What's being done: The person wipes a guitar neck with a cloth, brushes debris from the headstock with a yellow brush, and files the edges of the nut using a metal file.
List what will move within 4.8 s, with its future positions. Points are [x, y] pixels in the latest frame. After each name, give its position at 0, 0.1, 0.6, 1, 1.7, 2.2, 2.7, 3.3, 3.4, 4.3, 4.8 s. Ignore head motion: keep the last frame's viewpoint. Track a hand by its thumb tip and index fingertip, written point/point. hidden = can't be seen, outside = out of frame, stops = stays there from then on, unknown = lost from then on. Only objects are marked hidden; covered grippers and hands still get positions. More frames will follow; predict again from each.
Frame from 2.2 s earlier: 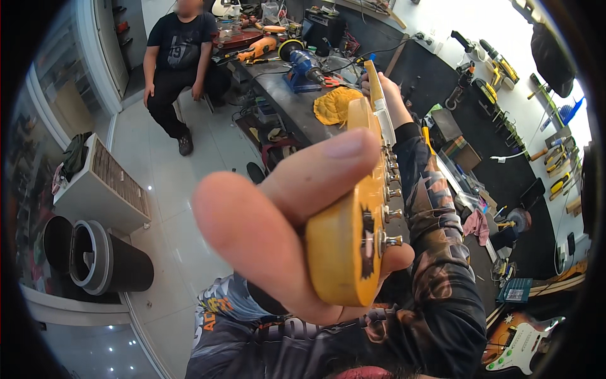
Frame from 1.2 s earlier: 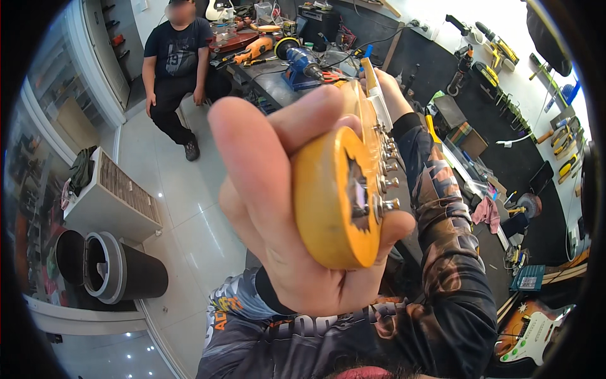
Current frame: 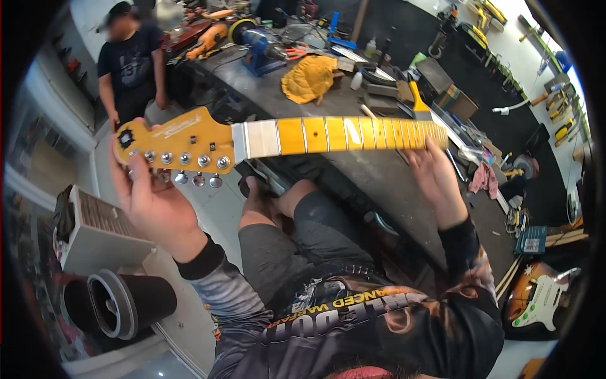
yellow maple guitar neck: [308, 135] [342, 153] [389, 180] [386, 186] [389, 175] [387, 174] stops
metal file with pale wooden handle: [386, 131] [386, 131] [386, 131] [386, 131] [393, 136] [367, 104] [333, 173] [346, 180] [357, 163] [372, 143] [360, 163]
left hand: [125, 155]/[110, 132] [208, 113]/[202, 95] [312, 119]/[308, 104] [312, 123]/[308, 108] [371, 130]/[382, 128] [342, 111]/[344, 105] [317, 203]/[325, 173] [330, 210]/[342, 179] [341, 195]/[353, 166] [355, 175]/[366, 151] [341, 192]/[354, 167]
right hand: [426, 126]/[410, 121] [449, 188]/[434, 182] [461, 238]/[449, 239] [435, 231]/[430, 244] [374, 184]/[369, 160] [375, 183]/[369, 157] stops

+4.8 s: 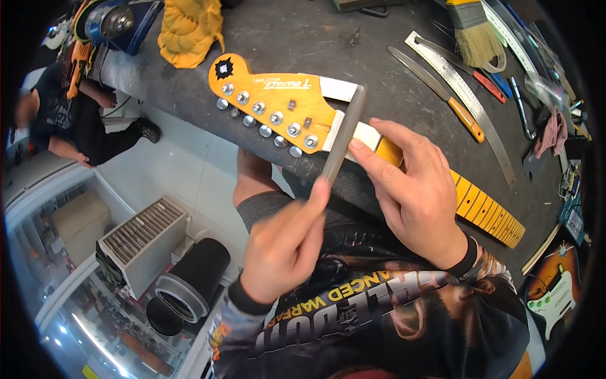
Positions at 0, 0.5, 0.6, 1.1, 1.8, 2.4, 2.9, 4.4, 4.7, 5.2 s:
yellow maple guitar neck: [395, 156] [387, 158] [388, 155] [391, 153] [411, 165] [423, 160] [412, 153] [382, 168] stops
metal file with pale wooden handle: [336, 156] [317, 193] [337, 140] [351, 95] [243, 135] [244, 158] [307, 149] [300, 145] [321, 168] [333, 152]
left hand: [314, 215]/[323, 177] [306, 231]/[312, 200] [321, 199]/[329, 162] [325, 172]/[330, 124] [262, 180]/[234, 138] [262, 209]/[237, 161] [301, 205]/[290, 174] [290, 213]/[285, 187] [306, 213]/[305, 194] [315, 208]/[318, 184]
right hand: [381, 174]/[354, 138] [379, 177]/[345, 145] [379, 175]/[346, 143] [380, 171]/[351, 140] [347, 155]/[348, 108] [337, 146]/[335, 100] [353, 146]/[373, 112] [351, 150]/[367, 146] [356, 135]/[361, 129] [356, 144]/[364, 135]

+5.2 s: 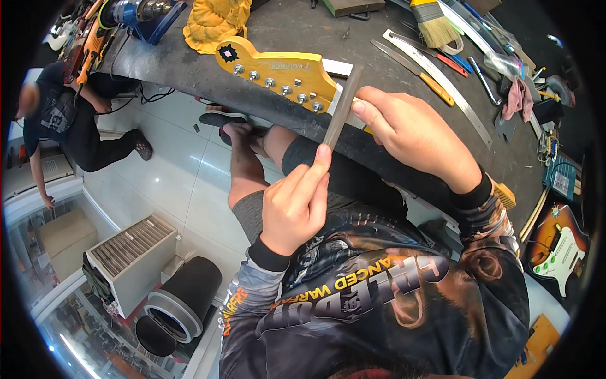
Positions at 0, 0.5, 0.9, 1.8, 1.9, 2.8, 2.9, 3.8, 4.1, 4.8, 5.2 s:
yellow maple guitar neck: [379, 123] [380, 122] [380, 120] [381, 115] [381, 115] [379, 121] [381, 117] [375, 126] [382, 116] [376, 126] [383, 110]
metal file with pale wooden handle: [334, 128] [314, 136] [329, 143] [323, 141] [326, 143] [340, 87] [319, 109] [348, 92] [319, 116] [348, 94] [325, 129]
left hand: [323, 172]/[328, 140] [308, 175]/[306, 145] [318, 178]/[321, 150] [314, 183]/[315, 153] [316, 182]/[317, 153] [326, 148]/[329, 110] [309, 164]/[310, 132] [333, 145]/[343, 103] [307, 164]/[313, 132] [337, 146]/[345, 103] [313, 171]/[318, 140]
right hand: [358, 103]/[361, 105] [359, 93]/[363, 105] [359, 90]/[358, 102] [358, 84]/[358, 100] [359, 84]/[358, 99] [357, 96]/[362, 103] [357, 90]/[358, 99] [355, 109]/[366, 109] [358, 88]/[359, 98] [356, 108]/[366, 109] [360, 78]/[356, 90]

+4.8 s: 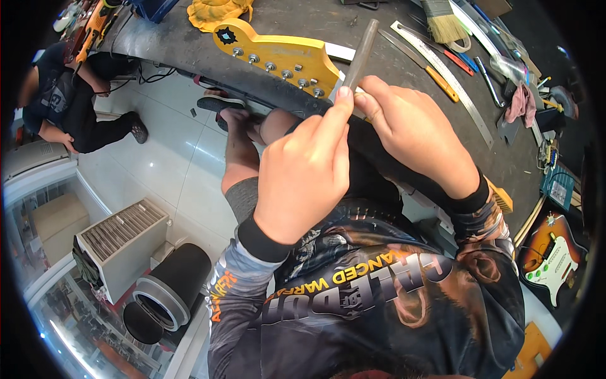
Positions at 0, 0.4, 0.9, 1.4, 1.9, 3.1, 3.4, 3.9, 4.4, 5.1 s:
yellow maple guitar neck: [379, 114] [387, 99] [384, 104] [379, 110] [386, 100] [385, 104] [386, 101] [383, 109] stops
metal file with pale wooden handle: [352, 78] [325, 113] [337, 111] [329, 75] [326, 119] [319, 100] [324, 120] [335, 118] [328, 74] [330, 122]
left hand: [338, 131]/[349, 86] [311, 156]/[318, 124] [321, 155]/[332, 120] [314, 135]/[321, 97] [313, 161]/[318, 130] [300, 155]/[306, 121] [312, 164]/[316, 132] [317, 164]/[328, 128] [313, 137]/[319, 100] [315, 167]/[323, 134]
right hand: [360, 93]/[370, 96] [365, 64]/[360, 78] [362, 74]/[362, 85] [358, 93]/[370, 93] [363, 66]/[359, 81] [362, 71]/[361, 83] [363, 67]/[360, 79] [361, 79]/[366, 87] [361, 84]/[368, 91] [361, 73]/[362, 85]

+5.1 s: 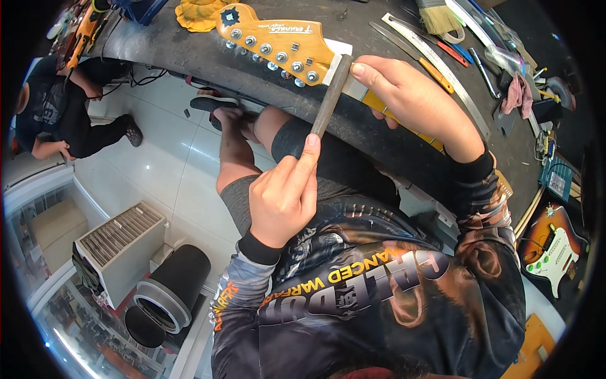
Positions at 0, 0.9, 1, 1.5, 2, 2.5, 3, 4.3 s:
metal file with pale wooden handle: [323, 117] [325, 112] [325, 112] [326, 110] [325, 111] [318, 90] [323, 116] [318, 118]
left hand: [308, 164]/[315, 130] [310, 159]/[317, 124] [310, 158]/[318, 124] [311, 157]/[319, 122] [310, 158]/[319, 122] [302, 145]/[307, 108] [308, 160]/[316, 128] [303, 163]/[310, 130]

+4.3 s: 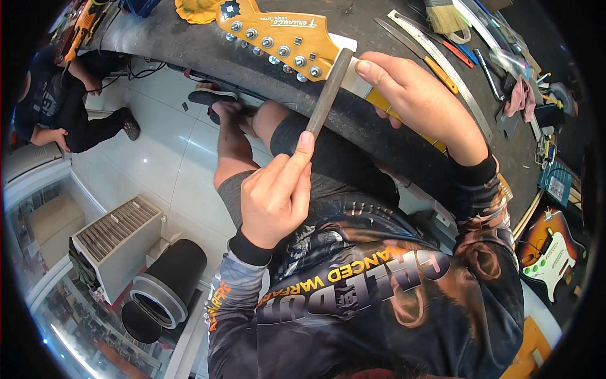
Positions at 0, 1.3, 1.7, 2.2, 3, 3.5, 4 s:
yellow maple guitar neck: [380, 97] [369, 109] [369, 110] [367, 111] [370, 108] [364, 112] [366, 118]
metal file with pale wooden handle: [319, 115] [303, 137] [313, 144] [329, 106] [312, 142] [324, 85] [244, 121]
left hand: [303, 161]/[311, 126] [287, 181]/[293, 152] [300, 186]/[306, 155] [310, 161]/[322, 121] [291, 185]/[301, 156] [303, 154]/[311, 110] [254, 180]/[227, 147]
right hand: [359, 63]/[355, 73] [350, 87]/[366, 89] [349, 88]/[367, 91] [344, 101]/[366, 97] [351, 85]/[365, 87] [340, 109]/[364, 103] [339, 122]/[361, 112]

